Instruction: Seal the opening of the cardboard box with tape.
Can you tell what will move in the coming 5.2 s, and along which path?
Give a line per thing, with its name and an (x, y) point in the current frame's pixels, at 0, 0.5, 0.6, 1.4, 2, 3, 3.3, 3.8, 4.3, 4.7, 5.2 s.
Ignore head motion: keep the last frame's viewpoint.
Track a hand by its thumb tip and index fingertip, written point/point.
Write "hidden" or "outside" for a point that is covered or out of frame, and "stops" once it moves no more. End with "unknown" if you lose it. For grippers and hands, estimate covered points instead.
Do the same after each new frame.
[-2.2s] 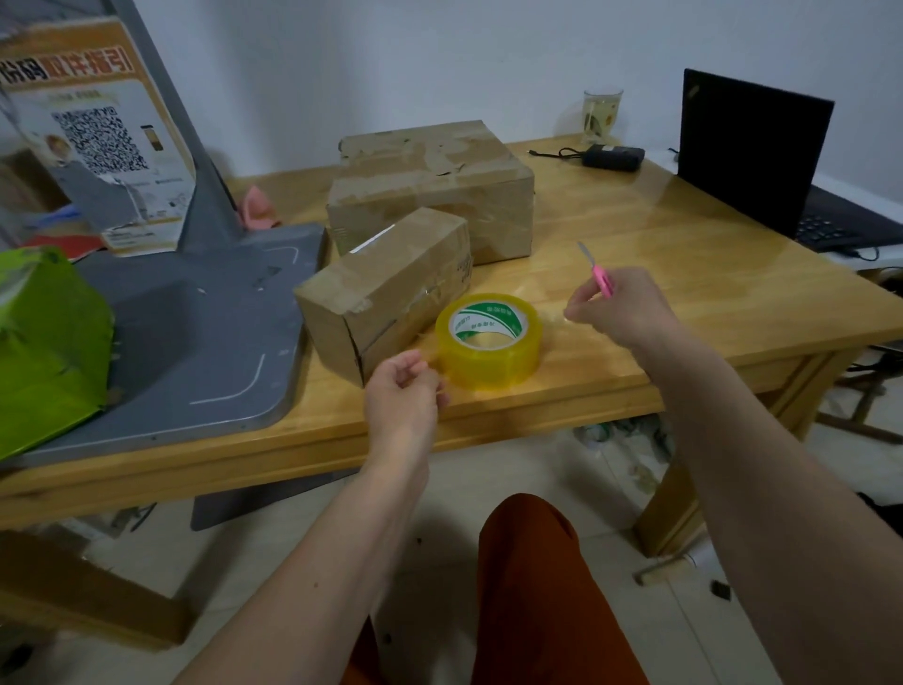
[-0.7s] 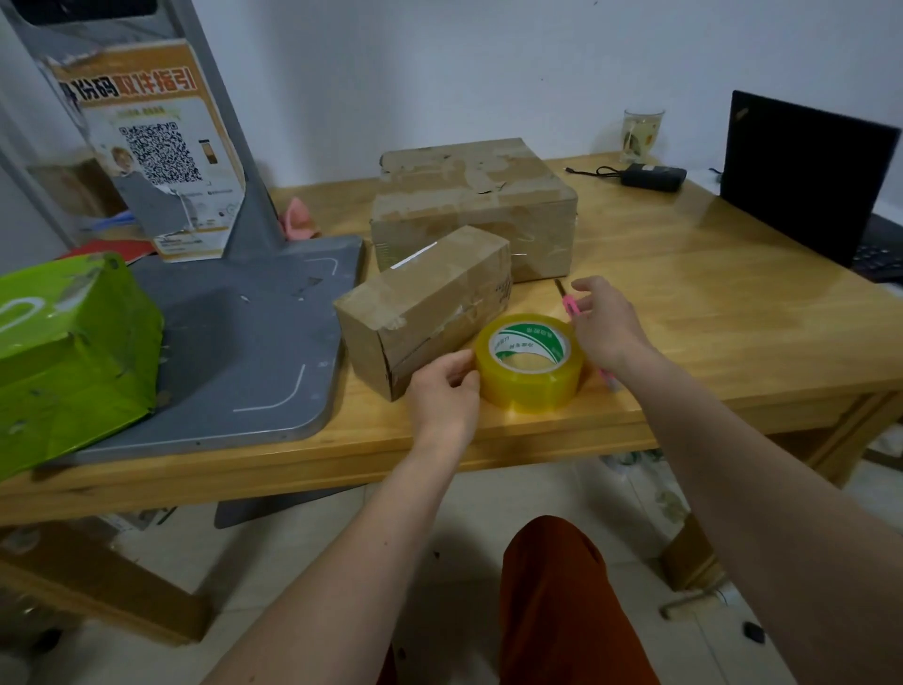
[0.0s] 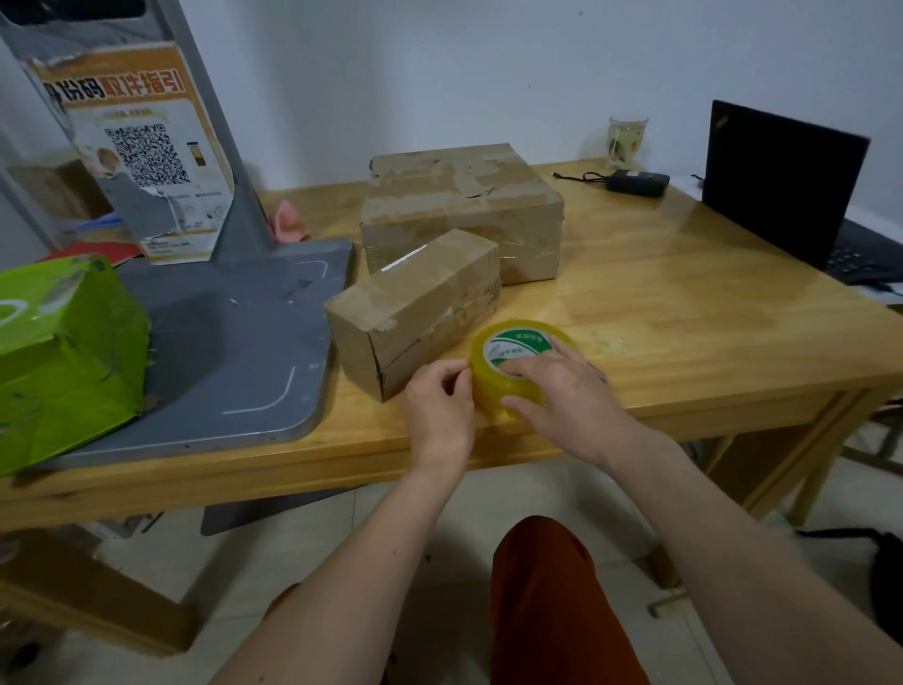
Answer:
small narrow cardboard box: (413, 311) (413, 311) (413, 311) (413, 311) (413, 311) (413, 311) (413, 311) (413, 311) (416, 292) (431, 286) (409, 352)
yellowish packing tape roll: (516, 364) (500, 376) (496, 373) (507, 378) (489, 378) (441, 360) (434, 361) (429, 360) (430, 361) (427, 366) (437, 275)
left hand: (465, 370)/(471, 359) (446, 359)/(453, 363) (442, 358)/(448, 362) (447, 346)/(455, 348) (405, 310)/(393, 309) (338, 248)/(333, 248) (340, 254)/(334, 254) (342, 285)/(307, 252) (364, 292)/(368, 310) (419, 304)/(379, 316) (389, 263)/(398, 301)
right hand: (499, 390)/(495, 348) (485, 396)/(487, 355) (482, 392)/(485, 355) (490, 374)/(494, 355) (455, 436)/(511, 332) (428, 351)/(417, 271) (417, 351)/(406, 275) (407, 345)/(397, 276) (417, 348)/(402, 278) (411, 359)/(397, 282) (457, 301)/(478, 269)

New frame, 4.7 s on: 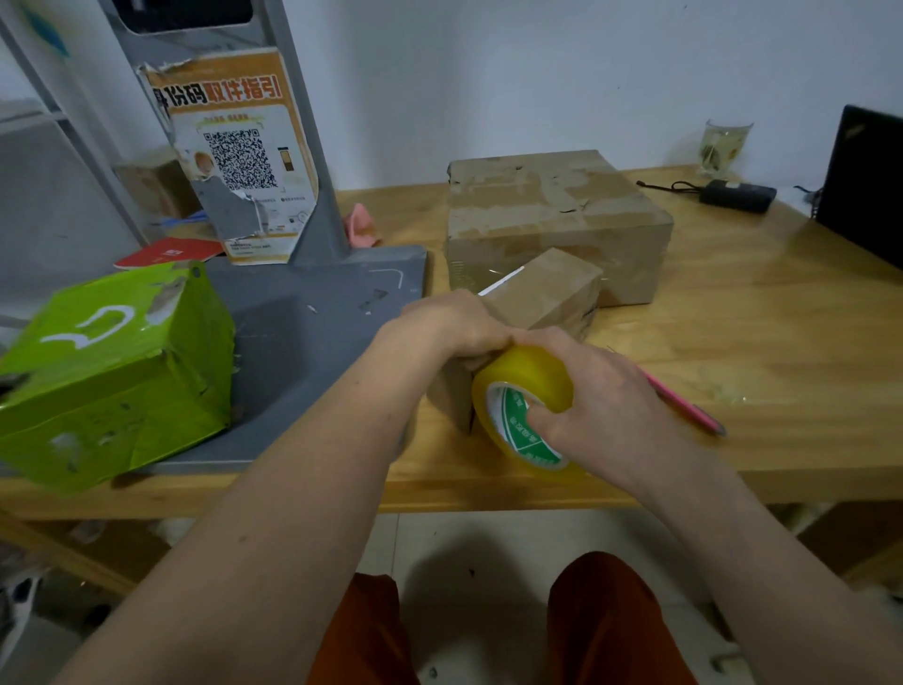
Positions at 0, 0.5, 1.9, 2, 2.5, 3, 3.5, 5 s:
small narrow cardboard box: (528, 314) (499, 383) (484, 353) (484, 353) (501, 355) (515, 361) (523, 356) (523, 355)
yellowish packing tape roll: (529, 407) (545, 307) (601, 332) (603, 332) (627, 336) (633, 337) (650, 378) (585, 290)
left hand: (516, 333)/(475, 345) (494, 292)/(491, 327) (496, 390)/(462, 338) (473, 357)/(439, 334) (466, 357)/(444, 345) (468, 372)/(443, 323) (563, 398)/(556, 344) (587, 368)/(517, 287)
right hand: (518, 403)/(508, 316) (574, 341)/(599, 306) (632, 320)/(618, 289) (631, 320)/(619, 288) (663, 338)/(640, 288) (671, 316)/(667, 285) (681, 364)/(682, 346) (589, 313)/(585, 283)

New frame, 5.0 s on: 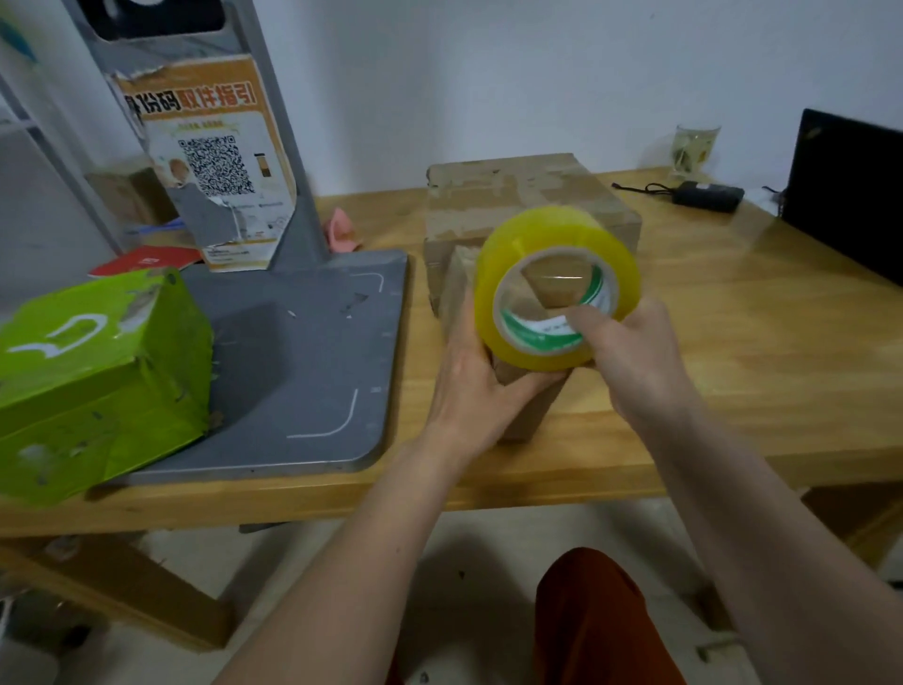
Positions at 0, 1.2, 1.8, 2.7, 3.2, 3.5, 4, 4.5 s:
small narrow cardboard box: (501, 353) (480, 345) (476, 347) (474, 343) (475, 346) (449, 356) (519, 403) (519, 403)
yellowish packing tape roll: (556, 288) (586, 296) (602, 315) (555, 329) (593, 321) (585, 293) (590, 282) (586, 286)
left hand: (561, 363)/(492, 286) (570, 370)/(536, 318) (540, 368)/(516, 328) (475, 334)/(439, 280) (456, 357)/(428, 314) (497, 375)/(438, 351) (615, 343)/(574, 293) (627, 332)/(548, 238)
right hand: (560, 309)/(557, 281) (603, 306)/(596, 283) (615, 314)/(609, 301) (572, 322)/(593, 296) (604, 320)/(602, 317) (569, 307)/(567, 296) (576, 285)/(570, 279) (572, 260)/(559, 241)

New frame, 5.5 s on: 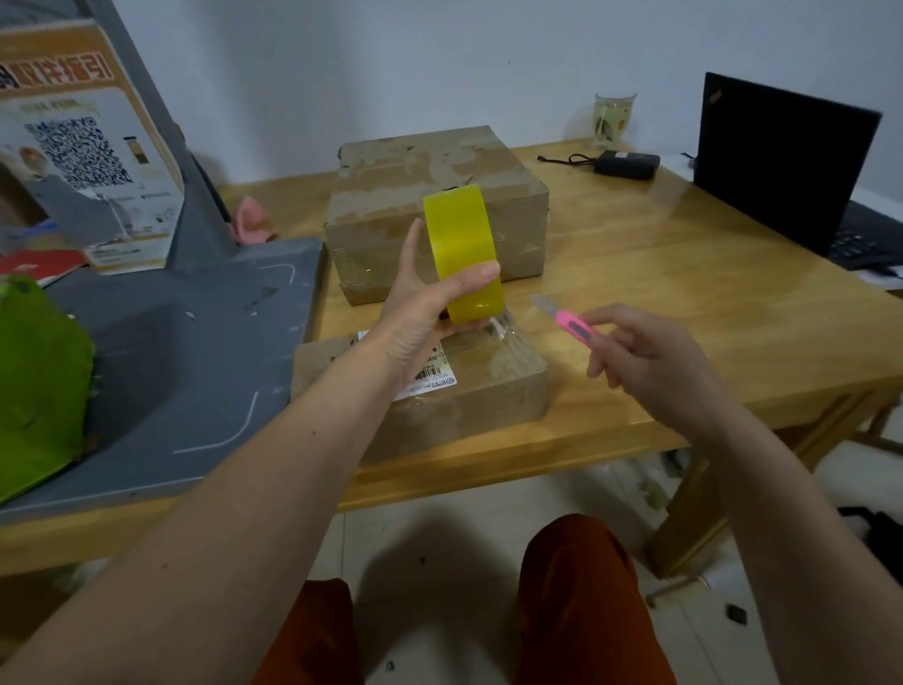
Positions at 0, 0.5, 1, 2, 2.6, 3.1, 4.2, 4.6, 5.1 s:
small narrow cardboard box: (423, 388) (423, 388) (423, 388) (423, 388) (423, 388) (423, 388) (426, 403) (396, 413) (411, 397)
yellowish packing tape roll: (463, 254) (464, 255) (464, 254) (401, 258) (392, 257) (398, 256) (330, 161) (341, 225) (351, 217)
pink utility knife: (581, 331) (564, 333) (584, 327) hidden hidden (576, 380) stops
left hand: (502, 277)/(440, 225) (497, 276)/(437, 220) (500, 272)/(441, 220) (435, 261)/(396, 233) (427, 257)/(381, 234) (444, 262)/(383, 232) (409, 187)/(255, 129) (410, 227)/(269, 195) (428, 235)/(275, 182)
right hand: (586, 331)/(565, 326) (555, 323)/(530, 318) (563, 331)/(549, 330) (410, 395)/(462, 303) (408, 361)/(440, 309) (442, 417)/(441, 333) (470, 292)/(475, 328) (400, 382)/(430, 294) (483, 400)/(487, 291)

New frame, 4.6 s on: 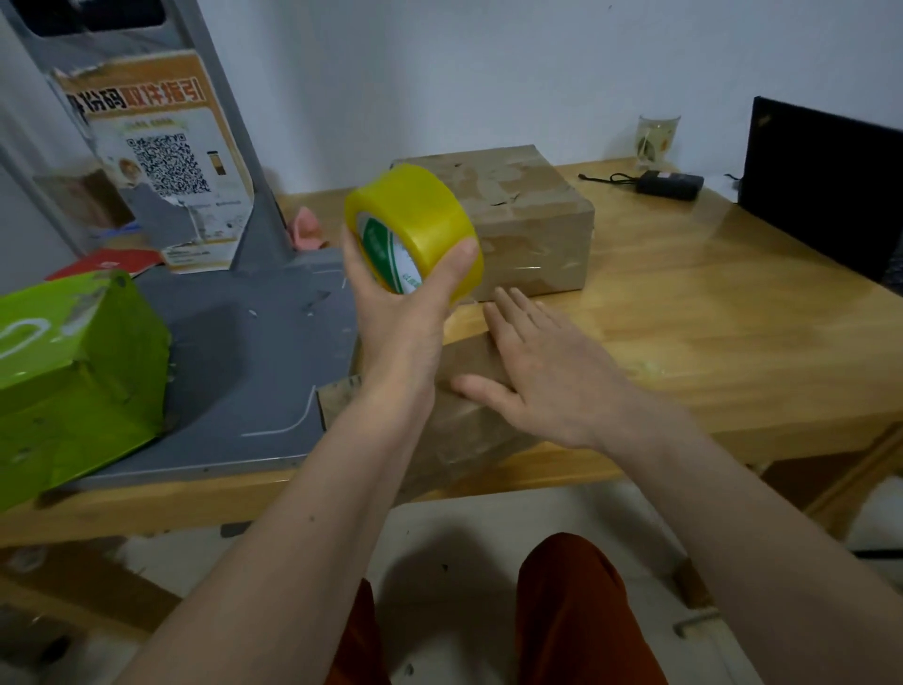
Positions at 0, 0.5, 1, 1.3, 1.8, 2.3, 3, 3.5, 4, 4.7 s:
small narrow cardboard box: (451, 410) (463, 397) (475, 402) (458, 416) (468, 418) (467, 385) (439, 372) (454, 360) (454, 384) (472, 383)
yellowish packing tape roll: (413, 236) (423, 229) (422, 232) (418, 252) (416, 255) (311, 285) (228, 295) (264, 306) (287, 315) (353, 302)
left hand: (479, 240)/(349, 207) (494, 247)/(356, 196) (487, 266)/(352, 201) (480, 280)/(356, 224) (482, 275)/(355, 220) (367, 291)/(260, 268) (254, 284)/(207, 276) (296, 298)/(239, 287) (316, 305)/(265, 295) (337, 283)/(378, 272)
right hand: (461, 380)/(483, 302) (533, 403)/(537, 301) (535, 301)/(525, 326) (462, 371)/(487, 319) (468, 439)/(488, 349) (471, 398)/(454, 335) (467, 405)/(406, 314) (378, 419)/(393, 344) (441, 448)/(404, 399) (439, 371)/(502, 306)

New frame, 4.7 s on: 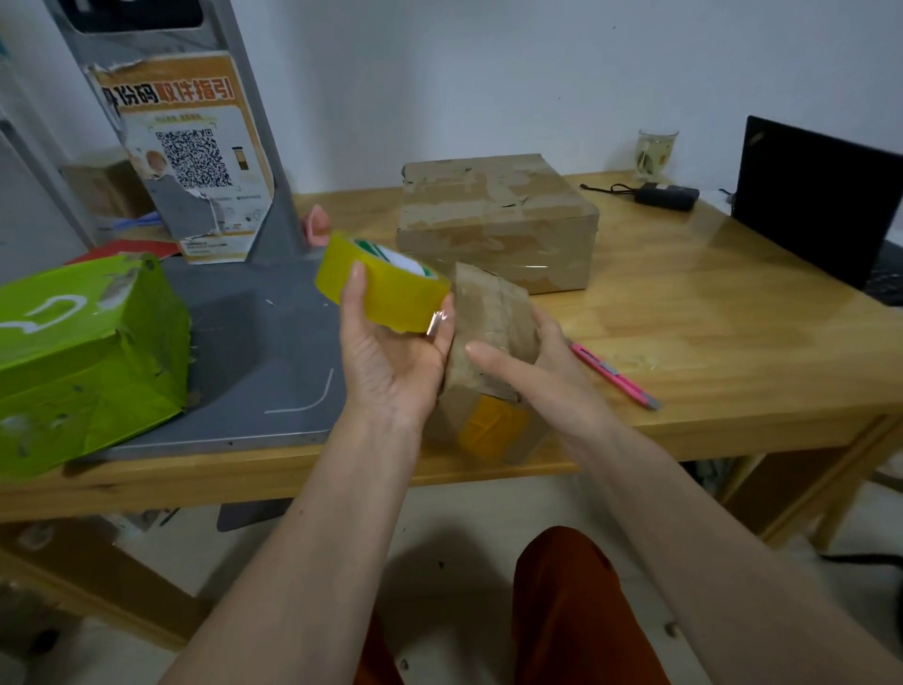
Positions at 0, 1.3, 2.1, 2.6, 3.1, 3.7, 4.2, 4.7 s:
small narrow cardboard box: (491, 360) (498, 332) (473, 377) (473, 377) (473, 377) (478, 334) (478, 317) (476, 357)
yellowish packing tape roll: (382, 284) (370, 266) (536, 259) (547, 250) (571, 291) (566, 323) (559, 323) (490, 271)
left hand: (371, 265)/(405, 258) (374, 248)/(394, 246) (506, 343)/(509, 316) (478, 315)/(483, 323) (427, 287)/(408, 307) (433, 311)/(436, 338) (507, 379)/(475, 284) (477, 346)/(446, 309)
right hand: (462, 348)/(516, 296) (515, 309)/(505, 322) (534, 246)/(547, 215) (555, 237)/(570, 206) (594, 277)/(601, 235) (598, 315)/(594, 281) (571, 317)/(584, 284) (507, 281)/(527, 265)

